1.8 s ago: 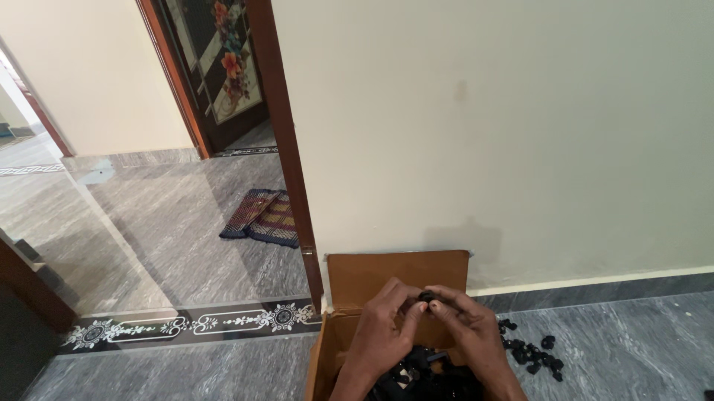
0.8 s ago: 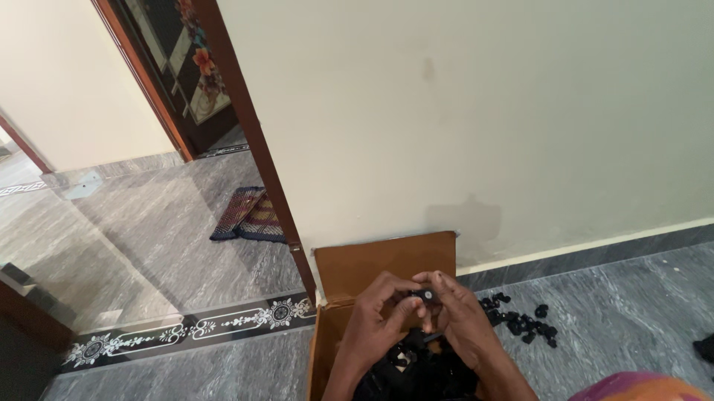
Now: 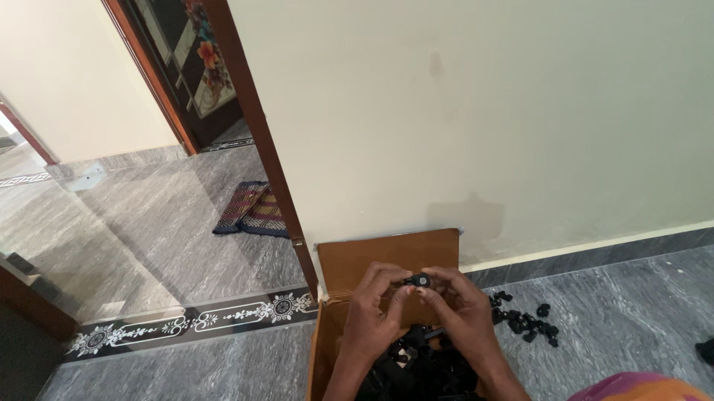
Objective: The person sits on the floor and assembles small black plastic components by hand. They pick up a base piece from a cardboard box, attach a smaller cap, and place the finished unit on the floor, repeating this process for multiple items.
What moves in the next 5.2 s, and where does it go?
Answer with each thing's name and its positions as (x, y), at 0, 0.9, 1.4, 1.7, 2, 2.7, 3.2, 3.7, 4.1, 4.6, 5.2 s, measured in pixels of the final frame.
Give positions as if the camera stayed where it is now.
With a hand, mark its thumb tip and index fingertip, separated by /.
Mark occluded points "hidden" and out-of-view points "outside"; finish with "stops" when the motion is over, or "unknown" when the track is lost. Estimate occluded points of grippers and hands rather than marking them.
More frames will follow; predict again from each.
small black plastic component with metal insert: (419, 281) (412, 280) (420, 284) (421, 285) (418, 297) (400, 297) (384, 285) (401, 287) stops
left hand: (410, 288)/(410, 277) (405, 286)/(406, 277) (412, 288)/(412, 279) (412, 296)/(414, 284) (408, 303)/(411, 291) (389, 297)/(392, 285) (379, 286)/(377, 279) (394, 291)/(396, 282) stops
right hand: (423, 293)/(425, 271) (421, 294)/(422, 282) (424, 295)/(429, 290) (423, 298)/(430, 273) (421, 309)/(418, 282) (416, 311)/(407, 288) (408, 306)/(409, 299) (409, 301)/(407, 280) (415, 294)/(418, 281) (414, 293)/(415, 286) (417, 291)/(416, 273)

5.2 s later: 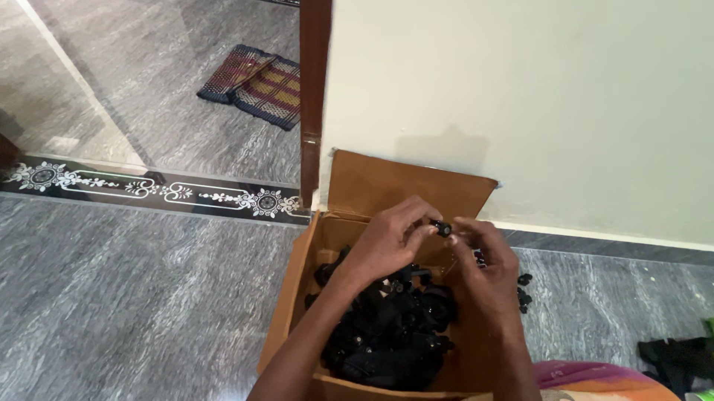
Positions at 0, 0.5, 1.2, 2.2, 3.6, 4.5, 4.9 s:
small black plastic component with metal insert: (442, 228) (434, 235) (421, 245) hidden hidden hidden hidden
small black plastic component with metal insert: hidden hidden hidden hidden hidden (473, 193) (435, 234)
left hand: (432, 229)/(437, 220) (428, 237)/(433, 226) (423, 239)/(422, 232) (449, 293)/(442, 287) (493, 285)/(494, 285) (471, 198)/(477, 181) (425, 244)/(435, 230)
right hand: (452, 240)/(457, 222) (440, 250)/(438, 233) (450, 240)/(450, 237) (502, 283)/(502, 276) (506, 307)/(521, 306) (469, 201)/(472, 180) (440, 248)/(442, 226)

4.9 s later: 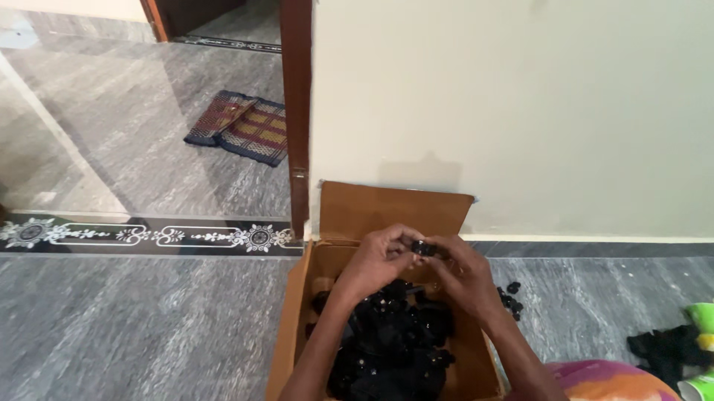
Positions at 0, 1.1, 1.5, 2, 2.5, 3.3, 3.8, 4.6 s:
small black plastic component with metal insert: (424, 247) (434, 240) (445, 236) (454, 236) stops
left hand: (416, 258)/(424, 243) (431, 250)/(434, 233) (437, 253)/(440, 230) (447, 253)/(441, 248) (444, 260)/(438, 260) stops
right hand: (430, 260)/(429, 239) (445, 250)/(446, 236) (455, 244)/(459, 229) (462, 245)/(466, 231) stops

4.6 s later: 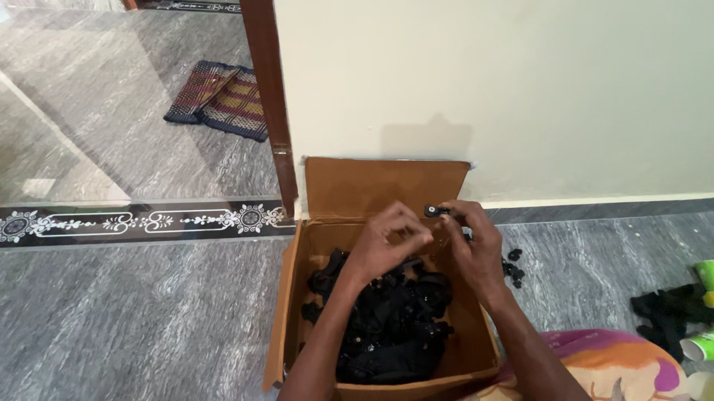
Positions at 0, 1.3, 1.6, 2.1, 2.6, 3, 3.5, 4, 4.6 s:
left hand: (427, 237)/(426, 236) (420, 225)/(422, 211) (427, 231)/(423, 225) (420, 226)/(420, 206) (427, 230)/(425, 227) (429, 230)/(430, 206) (420, 220)/(417, 216) (421, 223)/(425, 211) (427, 221)/(423, 216)

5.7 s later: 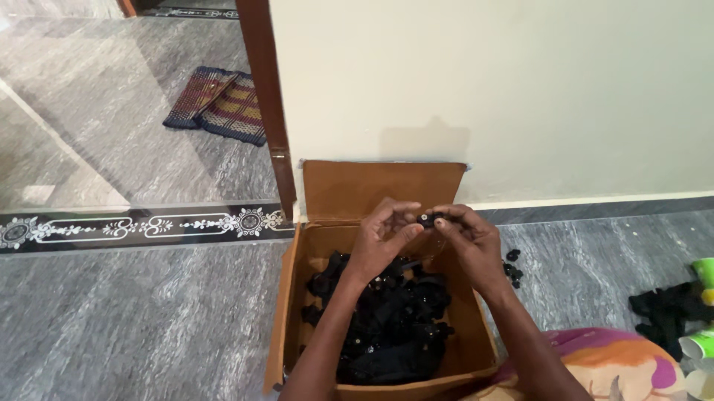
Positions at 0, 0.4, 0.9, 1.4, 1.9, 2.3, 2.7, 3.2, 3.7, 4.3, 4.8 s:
small black plastic component with metal insert: (428, 219) (452, 204) (430, 213) (414, 214) (418, 217) (429, 219) (427, 218) (426, 218) (426, 217) (410, 207) (409, 206)
left hand: (420, 227)/(420, 206) (452, 266)/(441, 269) (425, 225)/(422, 205) (407, 216)/(417, 209) (410, 218)/(413, 212) (415, 222)/(420, 216) (416, 222)/(420, 212) (415, 221)/(420, 212) (417, 217)/(418, 211) (403, 210)/(406, 205) (403, 210)/(404, 203)
right hand: (440, 223)/(436, 211) (463, 207)/(461, 196) (439, 224)/(438, 210) (424, 233)/(421, 223) (427, 232)/(426, 207) (429, 228)/(431, 212) (427, 228)/(433, 206) (482, 214)/(478, 202) (449, 225)/(447, 201) (461, 223)/(457, 197) (458, 224)/(454, 193)

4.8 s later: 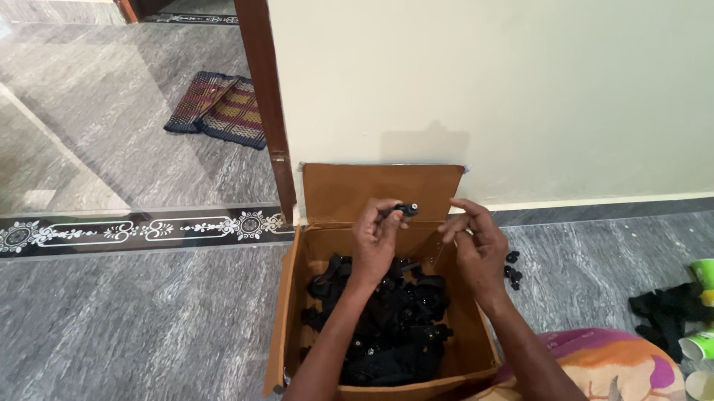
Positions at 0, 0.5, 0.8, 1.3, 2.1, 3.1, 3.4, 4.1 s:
small black plastic component with metal insert: (407, 208) (410, 212) (413, 212) (421, 221) hidden hidden hidden hidden
left hand: (400, 212)/(402, 205) (403, 216)/(405, 209) (404, 216)/(406, 209) (415, 225)/(417, 219) (409, 224)/(411, 225) (486, 267)/(489, 261) (467, 268)/(458, 256) (462, 273)/(454, 262)
right hand: (456, 227)/(452, 196) (448, 230)/(459, 195) (453, 226)/(460, 197) (430, 227)/(428, 215) (426, 235)/(436, 237) (481, 247)/(483, 249) (471, 265)/(470, 257) (473, 256)/(475, 256)

